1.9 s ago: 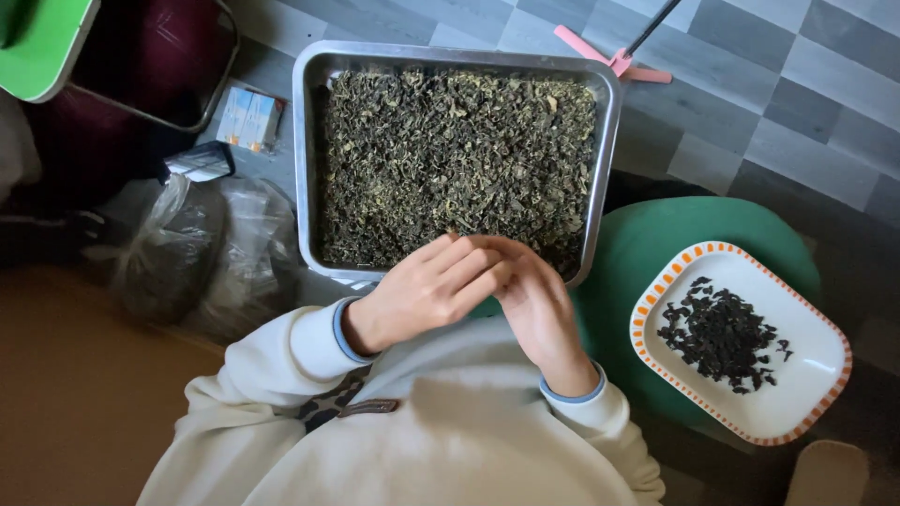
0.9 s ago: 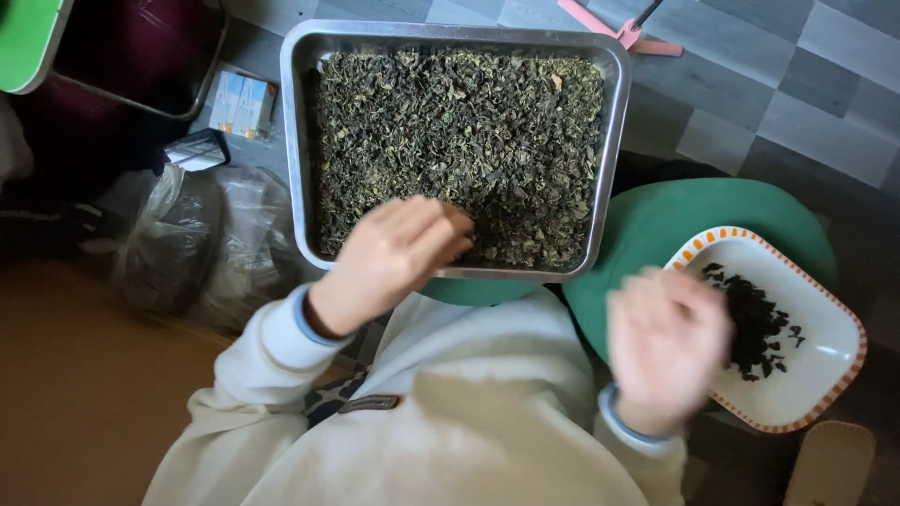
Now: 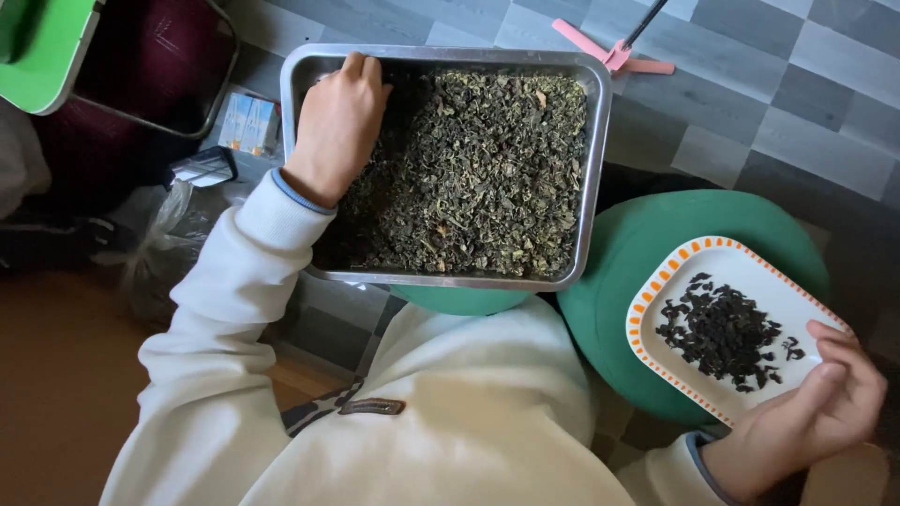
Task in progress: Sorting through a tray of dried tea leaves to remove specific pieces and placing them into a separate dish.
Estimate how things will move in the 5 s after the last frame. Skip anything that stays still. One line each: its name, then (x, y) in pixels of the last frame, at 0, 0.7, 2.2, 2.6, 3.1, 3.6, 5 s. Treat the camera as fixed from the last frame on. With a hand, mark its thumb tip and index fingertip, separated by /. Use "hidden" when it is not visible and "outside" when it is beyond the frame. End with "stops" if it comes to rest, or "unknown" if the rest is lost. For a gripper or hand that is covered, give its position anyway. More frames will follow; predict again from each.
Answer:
small dark tea leaf piece: hidden (370, 149) (447, 217) hidden hidden hidden hidden
left hand: (387, 88)/(369, 83) (389, 148)/(387, 152) (445, 221)/(440, 216) (450, 227)/(445, 222) (402, 161)/(391, 160) (418, 94)/(398, 85) (406, 88)/(408, 89)
right hand: (835, 360)/(823, 353) (606, 327)/(596, 309) (451, 281)/(455, 220) (454, 283)/(458, 224) (644, 317)/(658, 265) (773, 327)/(760, 317) (729, 308)/(730, 308)

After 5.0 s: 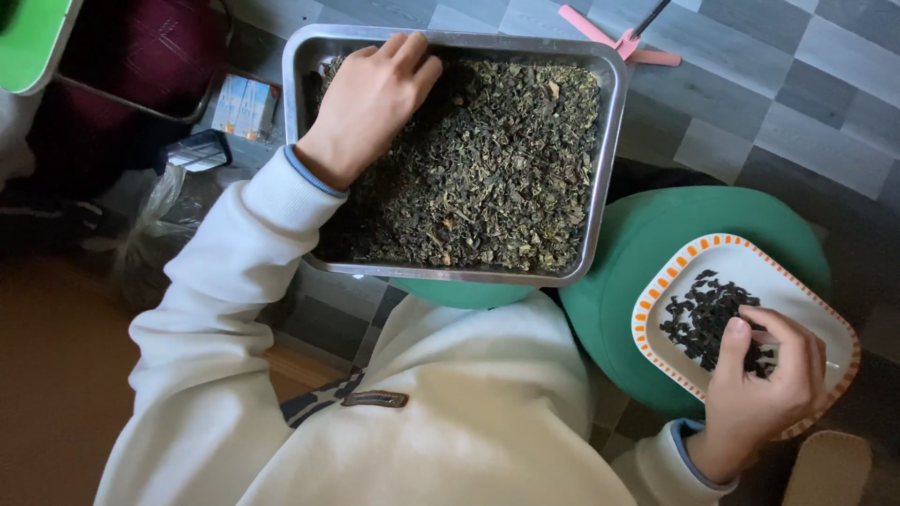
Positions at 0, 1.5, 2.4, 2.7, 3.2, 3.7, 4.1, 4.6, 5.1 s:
left hand: (418, 76)/(421, 76) (411, 92)/(409, 85) (468, 196)/(478, 182) (458, 191)/(469, 174) (486, 227)/(480, 222) (468, 245)/(465, 247) (380, 117)/(369, 122) (390, 105)/(411, 91) (375, 108)/(401, 93)
right hand: (747, 310)/(747, 310) (737, 314)/(732, 310) (522, 223)/(481, 188) (520, 224)/(481, 190) (517, 226)/(479, 200) (662, 261)/(653, 280) (887, 353)/(837, 356) (856, 355)/(804, 341) (818, 346)/(783, 335)

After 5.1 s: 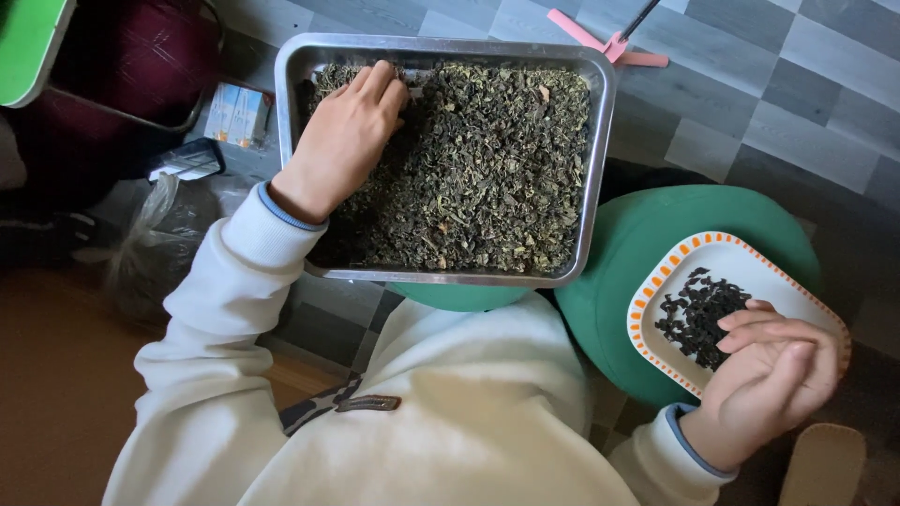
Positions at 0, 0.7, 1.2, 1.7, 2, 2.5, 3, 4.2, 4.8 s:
left hand: (365, 117)/(391, 102) (426, 174)/(419, 166) (510, 283)/(489, 279) (511, 274)/(502, 266) (410, 96)/(428, 85) (415, 87)/(435, 74) (437, 126)/(439, 117) (504, 272)/(502, 269) (439, 215)/(396, 122)
right hand: (805, 343)/(772, 334) (618, 304)/(591, 267) (519, 276)/(492, 280) (535, 289)/(525, 287) (730, 303)/(712, 298) (803, 328)/(795, 318) (715, 306)/(692, 300) (577, 278)/(580, 279) (768, 315)/(762, 320)

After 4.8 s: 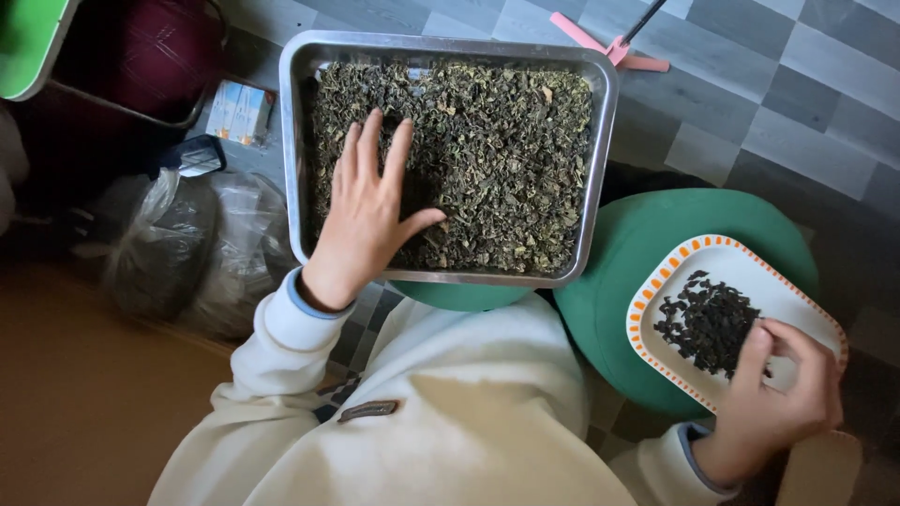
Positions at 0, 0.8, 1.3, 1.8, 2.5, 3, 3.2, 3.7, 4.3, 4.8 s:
left hand: (445, 216)/(405, 123) (471, 230)/(501, 145) (430, 180)/(486, 158) (445, 147)/(490, 136) (494, 128)/(503, 132) (485, 177)/(513, 178) (483, 181)/(520, 178) (483, 175)/(511, 178) (487, 200)/(487, 194) (491, 212)/(495, 204)
right hand: (773, 320)/(766, 325) (735, 309)/(730, 308) (737, 311)/(730, 310) (734, 309)/(728, 308) (732, 307)/(728, 307) (736, 308)/(727, 308) (735, 310)/(728, 309) (736, 313)/(731, 310) (565, 278)/(563, 275) (496, 212)/(499, 202)

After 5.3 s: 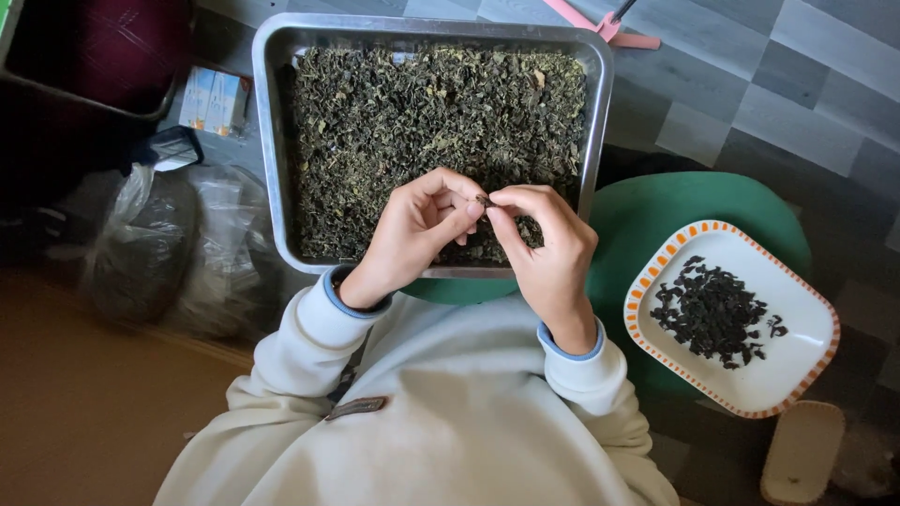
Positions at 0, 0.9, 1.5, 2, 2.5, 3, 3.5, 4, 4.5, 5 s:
dried tea leaf with stem: (484, 201) (490, 207) (509, 222) hidden hidden hidden hidden hidden hidden hidden
left hand: (479, 208)/(485, 198) (488, 211)/(487, 201) (470, 205)/(475, 205) (456, 224)/(458, 222) (460, 200)/(450, 201) (455, 205)/(452, 201) (455, 204)/(451, 201) (441, 194)/(443, 196) (470, 200)/(469, 184) (469, 205)/(457, 204)
right hand: (499, 200)/(497, 196) (495, 201)/(498, 203) (512, 226)/(516, 221) (659, 280)/(655, 282) (753, 332)/(757, 331) (775, 331)/(781, 333) (771, 331)/(777, 330) (785, 319)/(778, 327) (702, 297)/(696, 302) (667, 290)/(667, 293)

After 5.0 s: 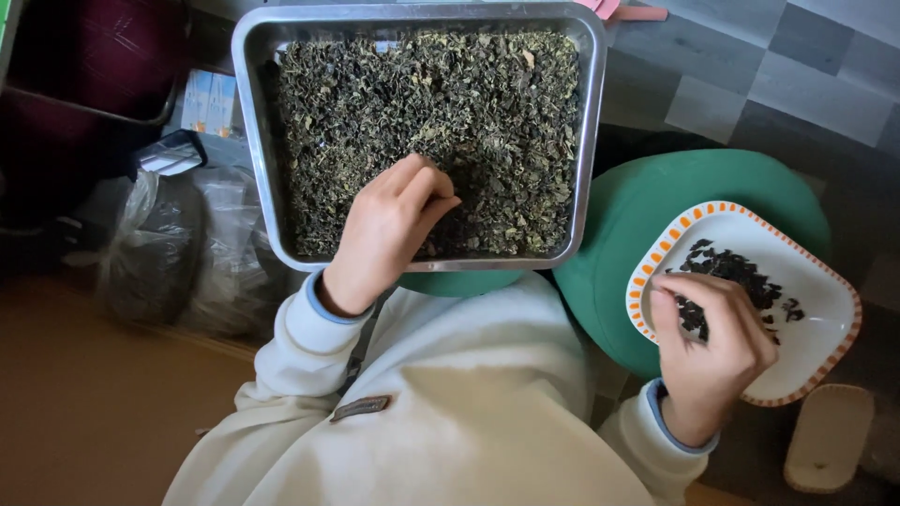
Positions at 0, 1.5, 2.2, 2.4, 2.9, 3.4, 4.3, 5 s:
small dark tea leaf piece: hidden hidden hidden hidden hidden (489, 183) (529, 212) (507, 216)
left hand: (455, 195)/(442, 194) (481, 213)/(472, 176) (490, 173)/(489, 156) (497, 165)/(500, 142) (488, 158)/(492, 158) (499, 188)/(498, 178) (392, 166)/(387, 152) (477, 209)/(498, 199)
right hand: (662, 275)/(662, 278) (775, 329)/(769, 328) (760, 325)/(752, 325) (754, 324)/(745, 323) (735, 324)/(730, 322) (600, 315)/(580, 245) (614, 211)/(534, 183) (583, 214)/(502, 177)

